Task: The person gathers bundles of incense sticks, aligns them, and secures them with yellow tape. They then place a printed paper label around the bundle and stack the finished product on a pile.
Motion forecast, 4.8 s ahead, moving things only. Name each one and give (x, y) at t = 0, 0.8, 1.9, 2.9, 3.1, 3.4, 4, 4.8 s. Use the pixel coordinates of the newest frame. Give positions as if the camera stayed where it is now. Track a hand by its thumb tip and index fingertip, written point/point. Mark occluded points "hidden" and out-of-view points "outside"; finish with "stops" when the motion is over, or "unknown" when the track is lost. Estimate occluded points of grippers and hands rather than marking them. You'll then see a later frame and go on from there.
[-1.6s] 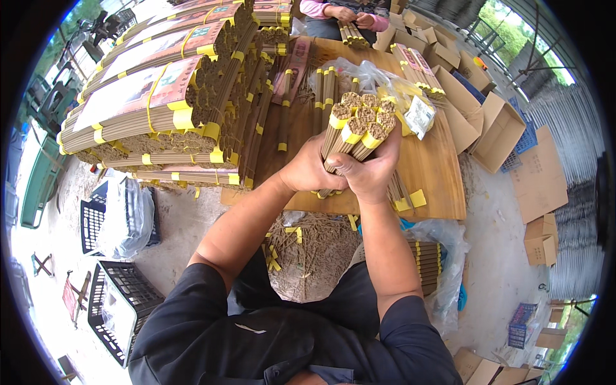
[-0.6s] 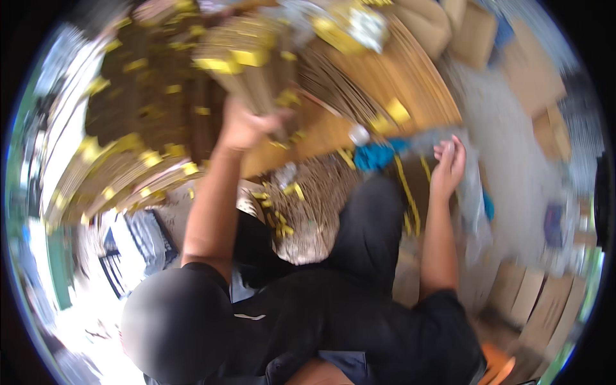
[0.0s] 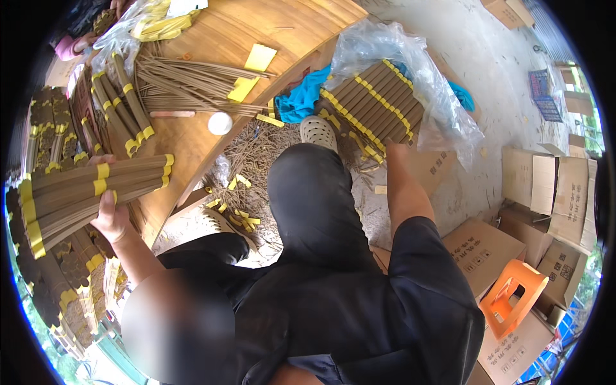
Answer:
large bunch of yellow-taped incense bundles: (96, 191) (92, 173) (96, 157) (93, 160) (97, 155) (101, 155) (101, 154) (95, 154)
small bunch of yellow-taped incense sticks: hidden hidden hidden (106, 114) (89, 136) (83, 157) (82, 152) (88, 144)
left hand: (108, 195)/(95, 161) (128, 184)/(105, 158) (132, 174)/(109, 151) (128, 176)/(105, 148) (130, 174)/(108, 150) (134, 175)/(106, 148) (137, 176)/(106, 147) (131, 176)/(99, 143)
right hand: (386, 141)/(397, 144) (382, 125)/(388, 118) (387, 136)/(385, 135) (103, 153)/(106, 125) (83, 164)/(86, 133) (71, 179)/(75, 136) (69, 180)/(74, 132) (76, 165)/(80, 130)

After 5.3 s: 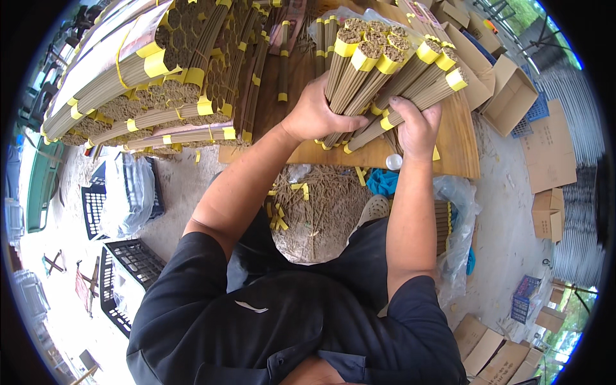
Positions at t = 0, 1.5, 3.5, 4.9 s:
large bunch of yellow-taped incense bundles: (358, 79) (377, 88) (365, 77) (355, 75)
small bunch of yellow-taped incense sticks: (409, 94) (401, 100) (392, 89) (397, 101)
left hand: (365, 125)/(360, 79) (369, 141)/(359, 82) (368, 126)/(353, 68) (365, 122)/(351, 68)
right hand: (398, 97)/(396, 74) (375, 111)/(410, 68) (372, 89)/(385, 52) (391, 93)/(399, 75)

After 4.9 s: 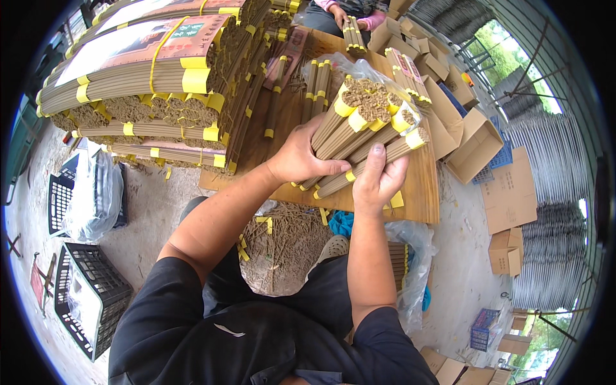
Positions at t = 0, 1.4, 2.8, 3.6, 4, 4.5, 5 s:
small bunch of yellow-taped incense sticks: (377, 154) hidden (399, 172) stops
left hand: (348, 171)/(343, 119) (344, 168)/(338, 116) (341, 167)/(334, 121) (342, 189)/(339, 129) (342, 187)/(337, 133) (350, 182)/(348, 111) (352, 169)/(353, 106)
right hand: (377, 148)/(385, 133) (426, 130)/(433, 124) (340, 161)/(350, 146) (348, 150)/(372, 108) (354, 151)/(373, 110) (358, 158)/(377, 105) (408, 128)/(414, 82)

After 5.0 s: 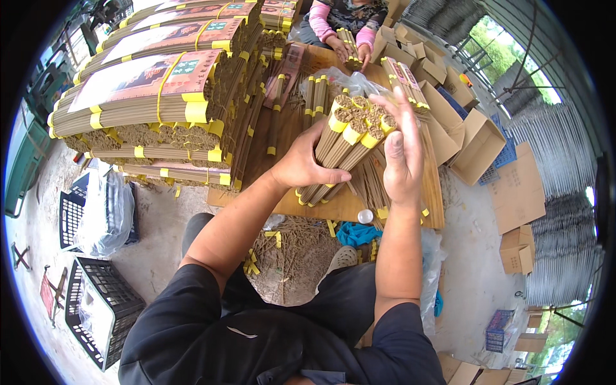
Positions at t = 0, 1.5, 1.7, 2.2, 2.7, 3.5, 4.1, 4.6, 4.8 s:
left hand: (348, 180)/(346, 119) (348, 179)/(349, 120) (351, 180)/(352, 123) (338, 189)/(329, 140) (331, 197)/(320, 159) (342, 187)/(342, 148) (339, 197)/(346, 151) (349, 192)/(351, 134) (349, 188)/(354, 142)
right hand: (393, 137)/(400, 91) (413, 145)/(413, 119) (409, 146)/(407, 108) (351, 150)/(358, 126) (330, 171)/(352, 131) (342, 166)/(351, 124) (337, 171)/(346, 130) (351, 177)/(361, 112) (366, 177)/(377, 111)

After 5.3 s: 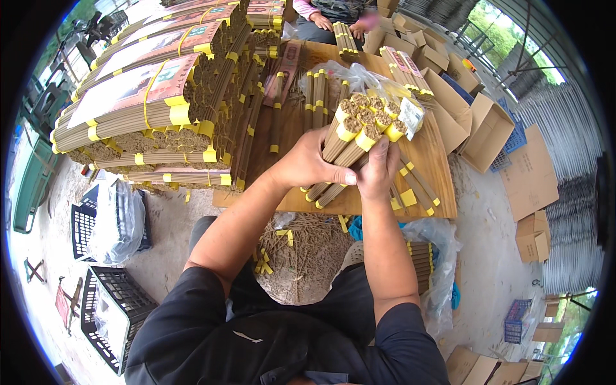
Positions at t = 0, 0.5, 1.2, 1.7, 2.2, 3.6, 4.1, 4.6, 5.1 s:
large bunch of yellow-taped incense bundles: (354, 142) (362, 147) (327, 128) (315, 131) (293, 137) (269, 140) (279, 148) (288, 142) (313, 130)
yellow-taped incense bundle: hidden hidden (350, 155) (407, 113) (408, 180) (403, 172) stops
left hand: (358, 184)/(360, 138) (365, 187)/(359, 150) (335, 170)/(333, 125) (328, 163)/(327, 133) (305, 153)/(304, 110) (261, 130)/(269, 91) (270, 139)/(281, 96) (297, 154)/(290, 102) (331, 149)/(330, 120)
right hand: (385, 142)/(365, 117) (412, 155)/(367, 110) (353, 133)/(368, 112) (395, 105)/(403, 99) (410, 189)/(415, 184) (389, 298)/(388, 302) (392, 298)/(393, 301) (394, 300)/(390, 295) (451, 249)/(464, 223)

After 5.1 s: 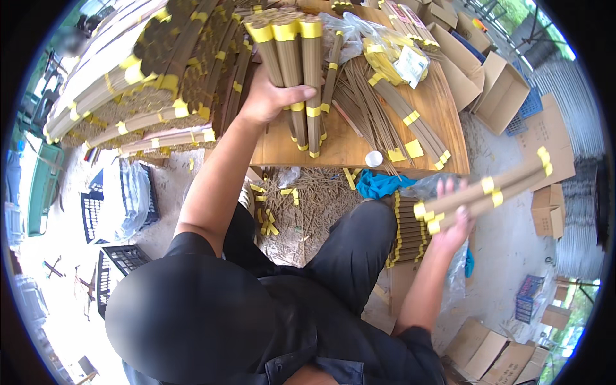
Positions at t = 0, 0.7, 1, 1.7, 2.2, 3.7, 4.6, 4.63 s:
large bunch of yellow-taped incense bundles: (294, 75) (300, 73) (304, 75) (315, 82) (320, 78) (325, 64) (317, 70) (317, 72)
small bunch of yellow-taped incense sticks: (486, 191) (352, 77) (349, 79) (359, 89) (361, 85) (361, 71) (357, 76) (357, 74)
left hand: (313, 91)/(314, 64) (323, 98)/(313, 65) (326, 104)/(317, 65) (335, 119)/(323, 65) (337, 110)/(323, 58) (336, 117)/(312, 65) (325, 124)/(316, 74) (324, 123)/(315, 71)
right hand: (461, 208)/(476, 180) (332, 84)/(353, 68) (333, 83)/(353, 59) (346, 88)/(357, 57) (352, 80)/(366, 58) (328, 80)/(352, 48) (326, 76)/(345, 55) (328, 74)/(346, 54)

